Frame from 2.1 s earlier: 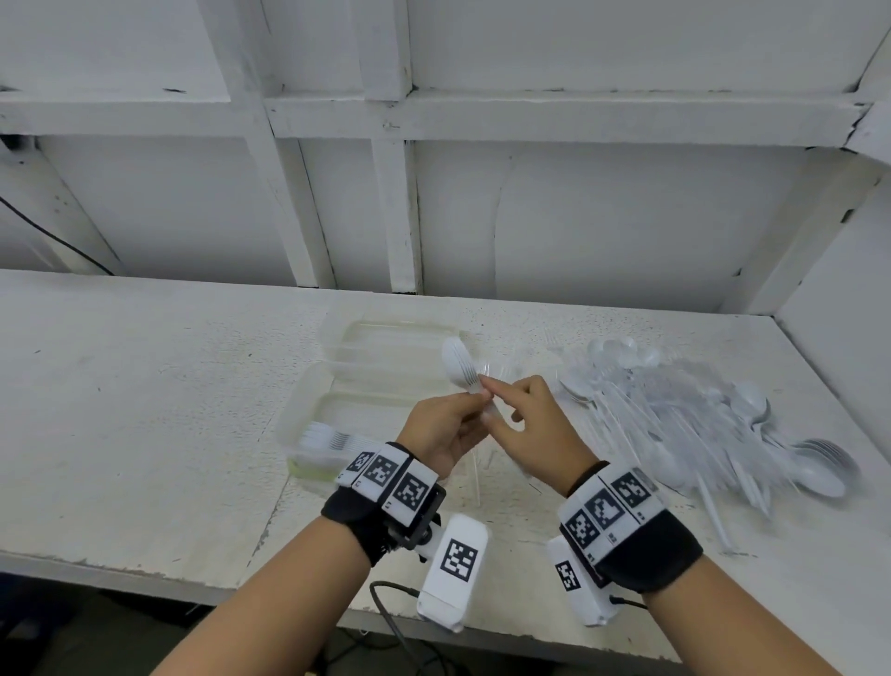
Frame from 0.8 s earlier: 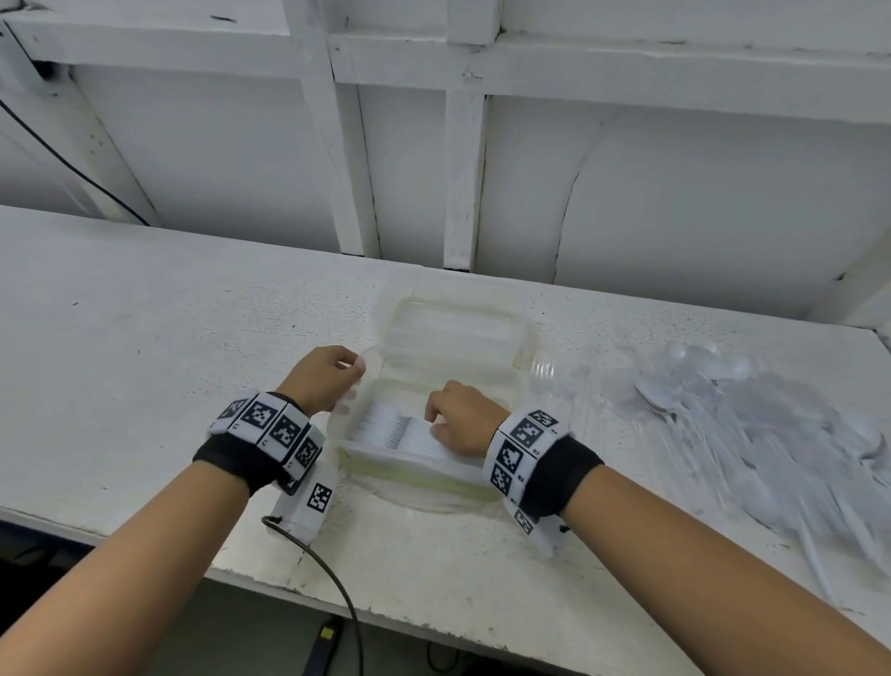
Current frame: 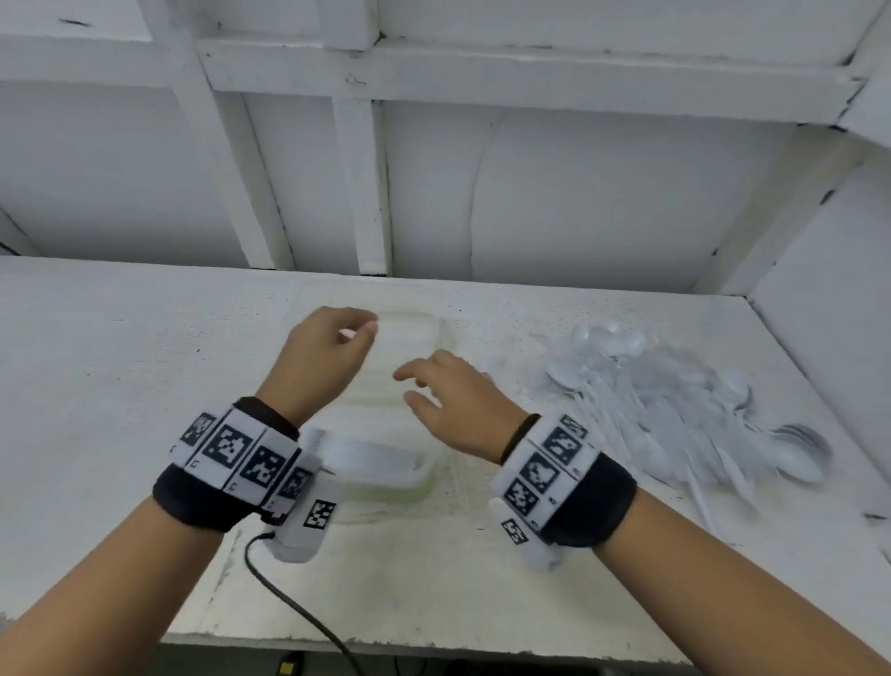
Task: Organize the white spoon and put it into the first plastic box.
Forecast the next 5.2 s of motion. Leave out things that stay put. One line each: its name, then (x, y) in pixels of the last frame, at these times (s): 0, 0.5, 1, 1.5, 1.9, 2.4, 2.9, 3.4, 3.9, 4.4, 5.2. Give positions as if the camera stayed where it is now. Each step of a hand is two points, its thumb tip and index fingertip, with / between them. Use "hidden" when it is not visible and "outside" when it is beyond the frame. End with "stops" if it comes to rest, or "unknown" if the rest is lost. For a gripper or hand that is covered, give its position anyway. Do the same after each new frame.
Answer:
bunch of white plastic spoons: hidden hidden hidden (548, 382) (526, 376) (485, 330) (511, 304) (620, 416) (556, 426) (552, 377) (567, 348)
small bunch of white plastic spoons: hidden hidden hidden hidden hidden (523, 410) (608, 332) (702, 389) (633, 401) (582, 402) (644, 351)
left hand: (373, 317)/(379, 312) (559, 375)/(565, 384) (534, 380)/(542, 385) (512, 348)/(512, 362) (483, 356)/(488, 346) (453, 246)/(462, 252) (515, 303)/(526, 303) (614, 418)/(608, 414) (546, 423)/(545, 422) (535, 382)/(536, 394) (555, 362)/(550, 361)
right hand: (406, 388)/(393, 371) (653, 435)/(632, 428) (636, 414)/(617, 404) (576, 424)/(569, 426) (570, 410)/(566, 418) (537, 401)/(535, 393) (613, 304)/(607, 312) (694, 372)/(689, 379) (610, 393)/(620, 404) (586, 410)/(590, 420) (629, 367)/(634, 379)

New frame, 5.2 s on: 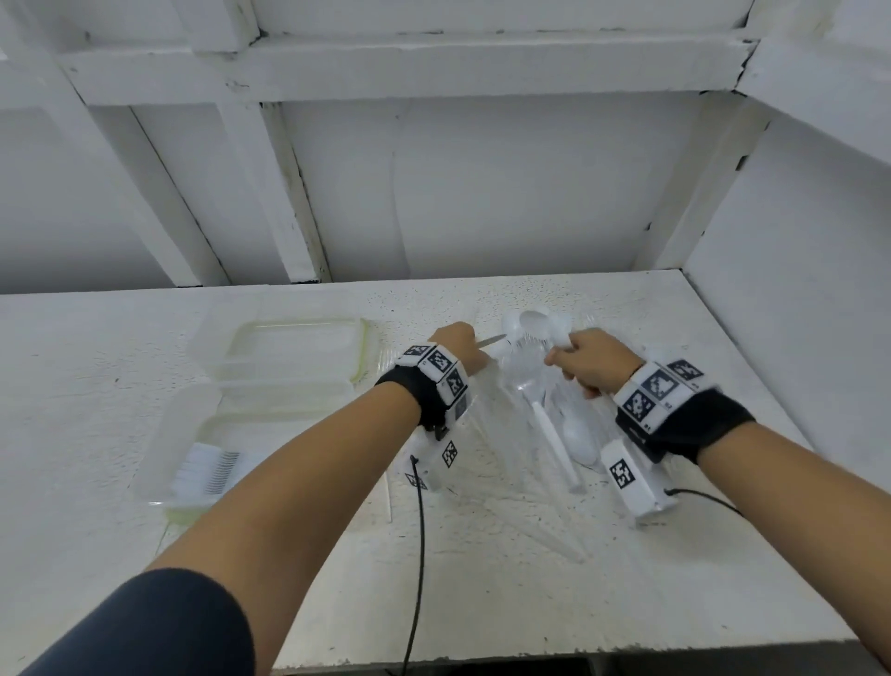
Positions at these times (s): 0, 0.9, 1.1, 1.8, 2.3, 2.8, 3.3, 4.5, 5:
bunch of white plastic spoons: (489, 342) (439, 315) (441, 303) (507, 329) (507, 330) (501, 333) (494, 321) (413, 287) (410, 316)
small bunch of white plastic spoons: (560, 339) (527, 286) (550, 252) (591, 280) (569, 294) (575, 293) (567, 298) (544, 256) (458, 294)
left hand: (479, 357)/(471, 357) (434, 320)/(432, 316) (441, 310)/(443, 308) (510, 345)/(486, 346) (522, 349)/(492, 349) (513, 347)/(483, 347) (487, 340)/(474, 342) (412, 289)/(417, 293) (433, 314)/(408, 330)
right hand: (547, 356)/(552, 367) (531, 284)/(529, 283) (551, 237)/(546, 250) (577, 306)/(581, 304) (561, 309)/(561, 312) (570, 310)/(573, 309) (563, 311)/(564, 310) (547, 245)/(550, 232) (441, 294)/(438, 293)

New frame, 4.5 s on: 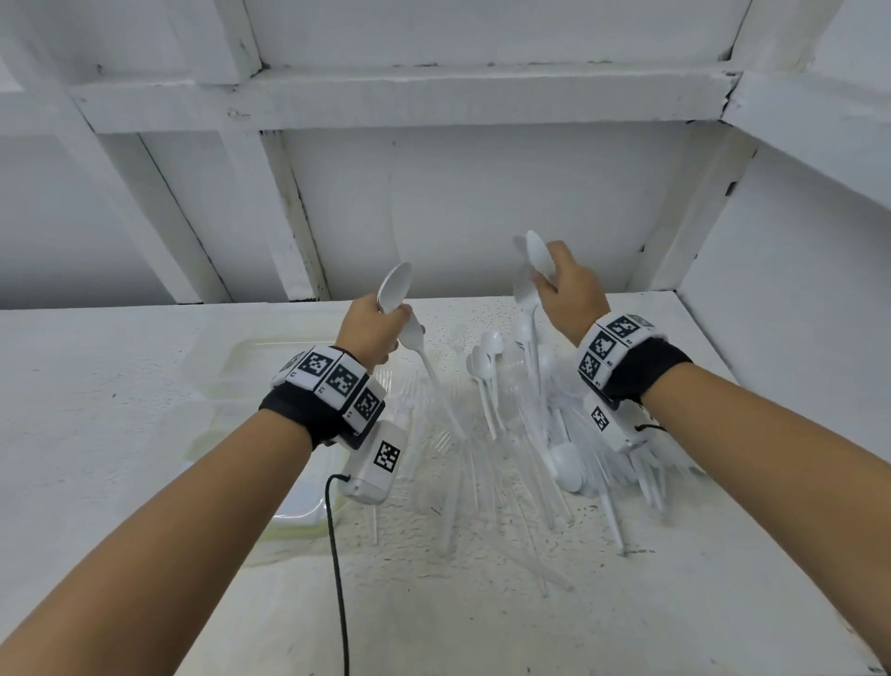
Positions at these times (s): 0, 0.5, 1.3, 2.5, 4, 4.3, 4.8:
bunch of white plastic spoons: (402, 309) (396, 339) (387, 413) (405, 425) (409, 463) (405, 476) (341, 412)
small bunch of white plastic spoons: (533, 279) (443, 318) (447, 349) (453, 380) hidden hidden hidden
left hand: (402, 311)/(406, 315) (419, 337)/(393, 353) (381, 363)/(410, 393) (396, 376)/(419, 388) (387, 384)/(410, 404) (390, 386)/(400, 402) (309, 380)/(334, 388)
right hand: (536, 269)/(540, 256) (427, 318)/(424, 317) (419, 352)/(431, 371) (436, 382)/(440, 375) (410, 421)/(391, 416) (398, 438)/(372, 403) (354, 433)/(330, 393)

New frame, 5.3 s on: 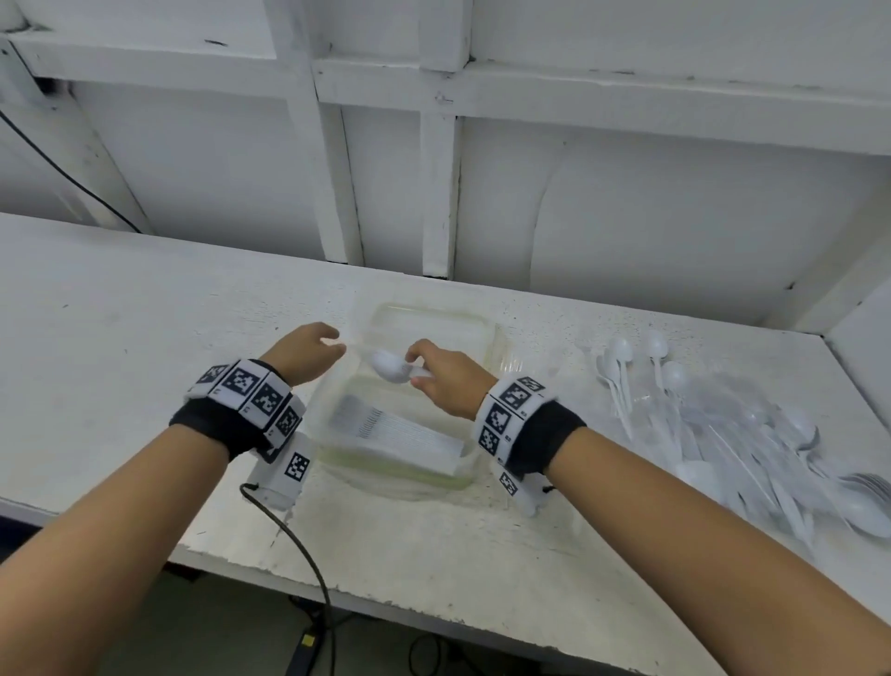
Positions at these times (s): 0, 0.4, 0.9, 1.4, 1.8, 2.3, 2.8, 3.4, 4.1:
bunch of white plastic spoons: (401, 369) (391, 405) (393, 409) hidden hidden hidden hidden hidden hidden
bunch of white plastic spoons: hidden hidden hidden hidden (625, 379) (625, 379) (625, 379) (634, 372) (600, 332)
small bunch of white plastic spoons: hidden hidden hidden hidden (716, 492) (704, 487) (681, 466) (793, 396) (661, 352)
left hand: (343, 343)/(338, 334) (327, 365)/(338, 353) (328, 356)/(334, 347) (515, 329)/(525, 324) (684, 459)/(691, 461) (672, 483)/(667, 467) (647, 470)/(643, 464) (622, 353)/(614, 377) (568, 350)/(569, 353)
right hand: (412, 376)/(408, 360) (389, 405)/(390, 397) (395, 395)/(388, 387) (546, 381)/(529, 355) (736, 479)/(716, 458) (699, 504)/(698, 451) (683, 477)/(697, 486) (771, 392)/(788, 398) (649, 368)/(667, 386)

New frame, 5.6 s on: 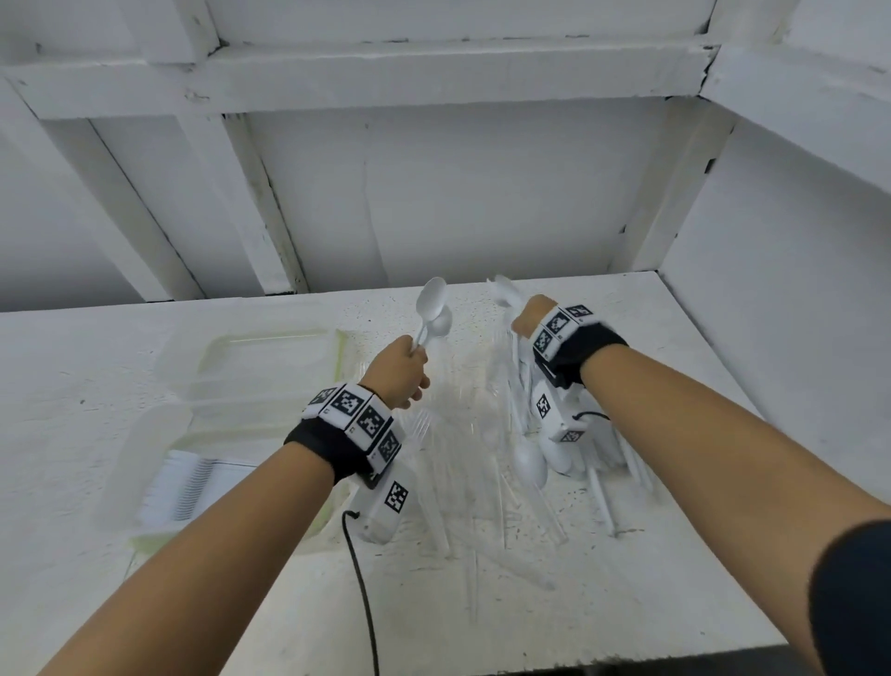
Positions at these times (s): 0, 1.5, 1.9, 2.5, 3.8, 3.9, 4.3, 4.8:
bunch of white plastic spoons: (429, 318) (475, 332) (520, 380) (474, 338) (383, 396) (389, 394) (386, 394) (392, 463)
small bunch of white plastic spoons: (511, 298) (541, 343) (574, 336) (562, 337) (456, 361) (453, 361) (459, 366) (448, 366)
left hand: (418, 346)/(424, 360) (475, 359)/(477, 377) (512, 410)/(488, 400) (482, 353)/(478, 372) (365, 421)/(384, 441) (369, 421)/(391, 435) (371, 422)/(397, 439) (394, 458)/(428, 461)
right hand: (497, 299)/(494, 308) (537, 354)/(532, 358) (565, 351)/(563, 357) (542, 351)/(540, 363) (422, 367)/(426, 380) (418, 363)/(423, 381) (429, 369)/(430, 391) (414, 382)/(424, 400)

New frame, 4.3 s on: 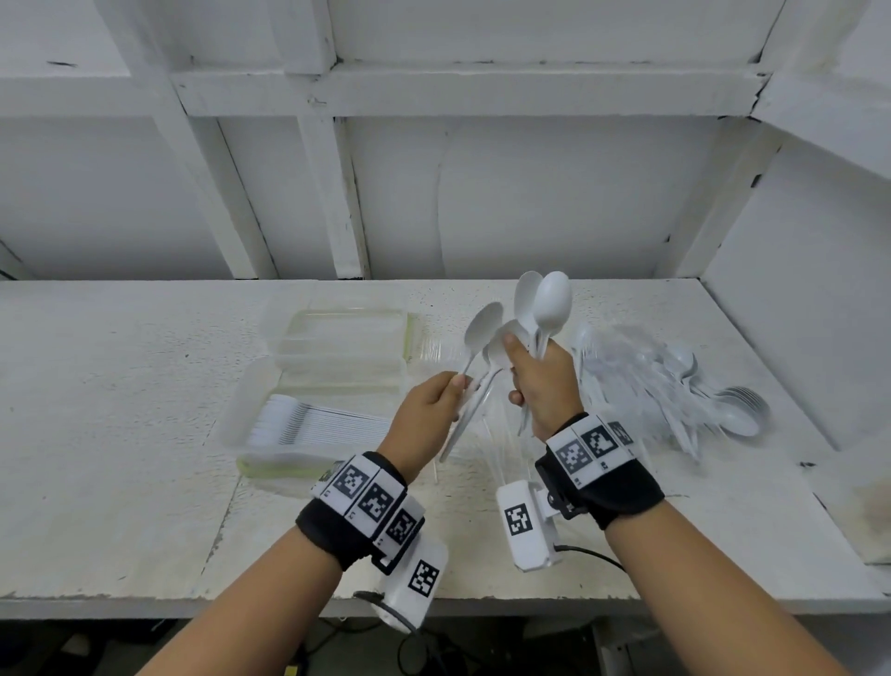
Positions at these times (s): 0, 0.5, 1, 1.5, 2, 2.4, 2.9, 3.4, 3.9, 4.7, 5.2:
bunch of white plastic spoons: (475, 347) (479, 404) (459, 390) (468, 378) (438, 369) (437, 375) (438, 370) (434, 372) (447, 375) (458, 370) (476, 373)
small bunch of white plastic spoons: (539, 326) (529, 326) (522, 331) (498, 350) (472, 365) (494, 362) (479, 358) (464, 360) (471, 360) (477, 359) hidden
left hand: (458, 372)/(478, 389) (481, 400)/(508, 405) (466, 379)/(483, 390) (468, 375)/(494, 378) (453, 371)/(466, 383) (442, 376)/(440, 396) (450, 369)/(455, 380) (443, 374)/(448, 383) (455, 362)/(467, 384) (459, 364)/(482, 372) (491, 384)/(501, 401)
right hand: (507, 332)/(510, 349) (495, 342)/(503, 357) (513, 335)/(514, 343) (485, 356)/(483, 372) (476, 365)/(464, 398) (491, 348)/(477, 343) (488, 377)/(473, 347) (476, 374)/(463, 346) (464, 376)/(457, 347) (480, 368)/(472, 360) (495, 352)/(480, 357)

